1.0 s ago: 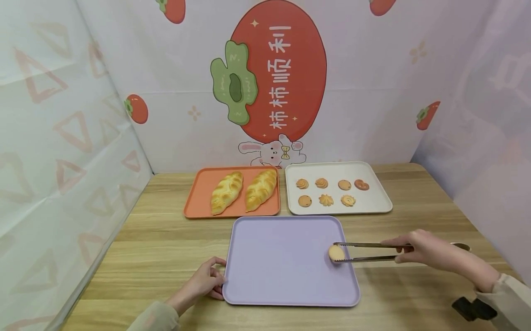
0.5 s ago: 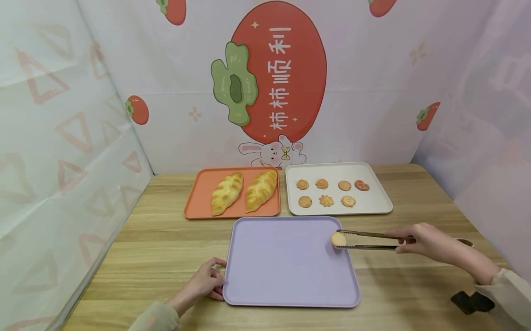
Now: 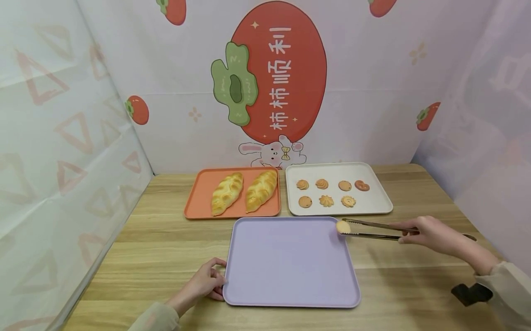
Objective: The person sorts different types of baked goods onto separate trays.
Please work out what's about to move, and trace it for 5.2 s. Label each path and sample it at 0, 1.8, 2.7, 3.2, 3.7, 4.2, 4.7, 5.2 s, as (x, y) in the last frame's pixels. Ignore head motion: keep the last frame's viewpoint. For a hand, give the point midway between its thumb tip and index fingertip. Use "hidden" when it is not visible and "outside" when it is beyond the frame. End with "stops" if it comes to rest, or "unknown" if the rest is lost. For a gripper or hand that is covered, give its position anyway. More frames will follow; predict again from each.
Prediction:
metal tongs: (397, 233) (407, 208) (407, 208) (406, 209) (405, 212) (401, 217) (398, 226) (396, 233)
plain round pale cookie: (343, 227) (367, 198) stops
right hand: (395, 235) (412, 210) (412, 210) (412, 213) (411, 215) (407, 221) (405, 230) (401, 237)

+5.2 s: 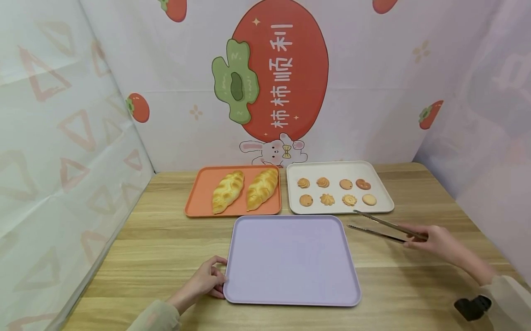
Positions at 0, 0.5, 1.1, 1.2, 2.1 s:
metal tongs: (397, 233) (396, 237) (393, 239) stops
right hand: (402, 236) (401, 240) (398, 243) (398, 243) (399, 247)

